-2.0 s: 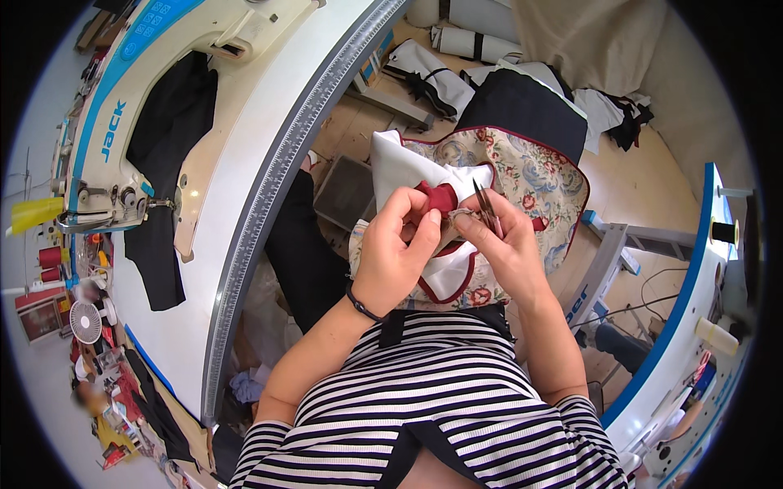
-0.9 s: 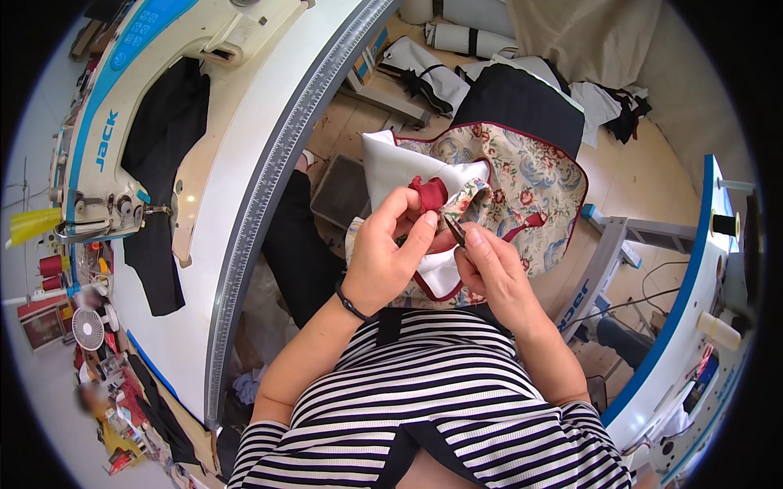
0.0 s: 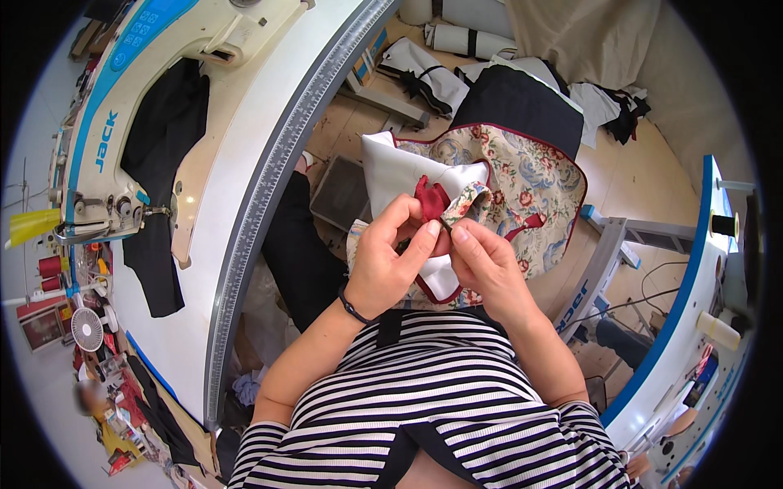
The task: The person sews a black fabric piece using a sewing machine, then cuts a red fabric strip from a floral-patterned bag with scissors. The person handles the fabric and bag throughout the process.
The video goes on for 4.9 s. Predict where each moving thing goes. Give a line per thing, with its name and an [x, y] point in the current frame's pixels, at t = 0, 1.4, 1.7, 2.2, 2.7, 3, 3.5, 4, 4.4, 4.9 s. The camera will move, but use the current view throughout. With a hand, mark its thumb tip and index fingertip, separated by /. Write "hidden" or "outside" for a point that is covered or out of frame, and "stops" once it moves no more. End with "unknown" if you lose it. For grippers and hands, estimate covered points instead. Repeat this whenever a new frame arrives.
small metal thread snips: [451, 230] [454, 235] [456, 231] [453, 227] [449, 226] [448, 226] [445, 227] [442, 230] [487, 222] [483, 208]
left hand: [436, 226]/[437, 220] [433, 215]/[433, 209] [434, 218]/[433, 213] [435, 218]/[436, 214] [432, 221]/[424, 218] [430, 219]/[424, 221] [431, 221]/[432, 218] [424, 217]/[431, 213] [422, 217]/[423, 214] [433, 220]/[427, 210]
right hand: [461, 231]/[440, 247] [469, 233]/[437, 245] [468, 229]/[437, 238] [465, 224]/[439, 240] [458, 222]/[441, 243] [454, 224]/[439, 246] [454, 224]/[440, 248] [453, 235]/[443, 246] [446, 225]/[453, 218] [457, 219]/[456, 215]

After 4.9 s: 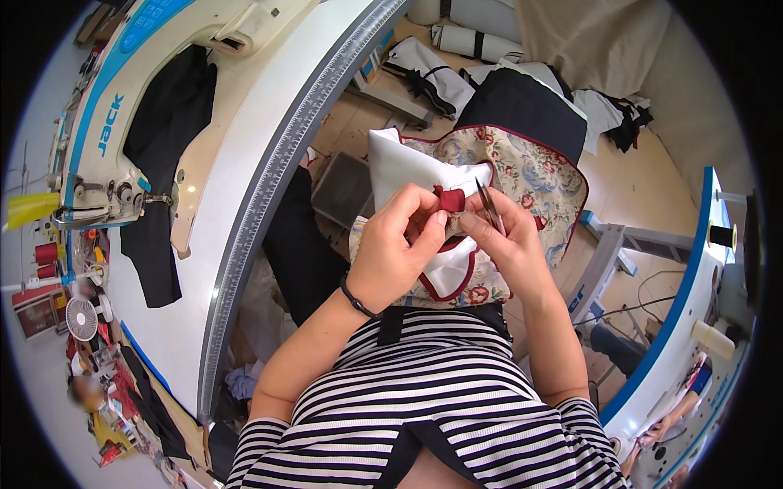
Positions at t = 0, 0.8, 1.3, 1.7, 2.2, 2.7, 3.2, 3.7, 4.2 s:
floral fabric bag with red trim: [489, 191] [492, 198] [484, 205] [485, 204] [484, 204] [483, 202] [475, 204] stops
small metal thread snips: [489, 209] [515, 235] [471, 236] [467, 234] [466, 234] [471, 232] [518, 229] [452, 254] [448, 249]
left hand: [439, 218]/[434, 208] [411, 222]/[411, 226] [411, 241]/[418, 240] [413, 241]/[421, 242] [419, 245]/[423, 242] [436, 238]/[424, 235] [427, 224]/[433, 227] [428, 229]/[428, 230] [430, 233]/[430, 229]
right hand: [463, 219]/[462, 215] [486, 235]/[488, 227] [458, 245]/[448, 247] [455, 246]/[441, 245] [455, 243]/[443, 249] [443, 245]/[442, 239] [517, 224]/[482, 231] [463, 246]/[424, 271] [458, 248]/[430, 271]

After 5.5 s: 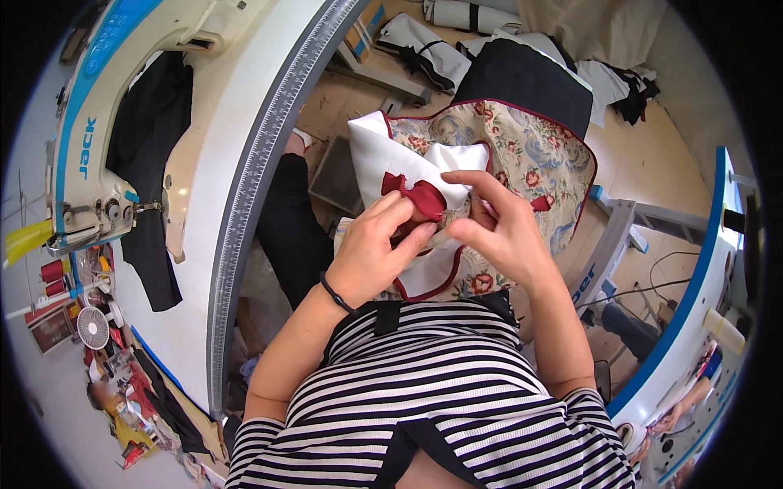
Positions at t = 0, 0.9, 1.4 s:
small metal thread snips: [487, 210] [499, 215] [484, 259]
right hand: [443, 221]/[453, 192] [494, 186]/[488, 178] [454, 254]/[456, 244]

